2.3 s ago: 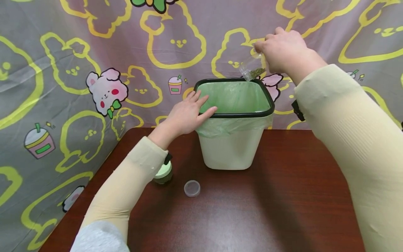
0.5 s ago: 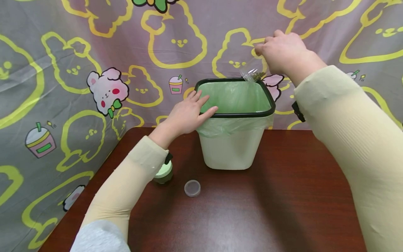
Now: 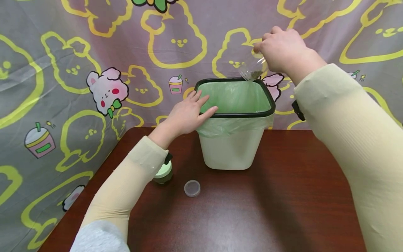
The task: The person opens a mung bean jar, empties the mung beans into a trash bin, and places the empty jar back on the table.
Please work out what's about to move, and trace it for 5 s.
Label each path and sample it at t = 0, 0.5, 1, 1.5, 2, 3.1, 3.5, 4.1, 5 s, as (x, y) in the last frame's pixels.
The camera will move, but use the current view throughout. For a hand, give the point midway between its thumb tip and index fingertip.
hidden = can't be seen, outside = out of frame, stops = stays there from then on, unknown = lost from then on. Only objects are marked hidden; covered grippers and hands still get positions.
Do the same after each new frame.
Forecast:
right hand: (264, 52) (265, 53) (265, 54) (264, 51) (264, 52) (263, 54) (263, 51) (266, 54) (264, 63)

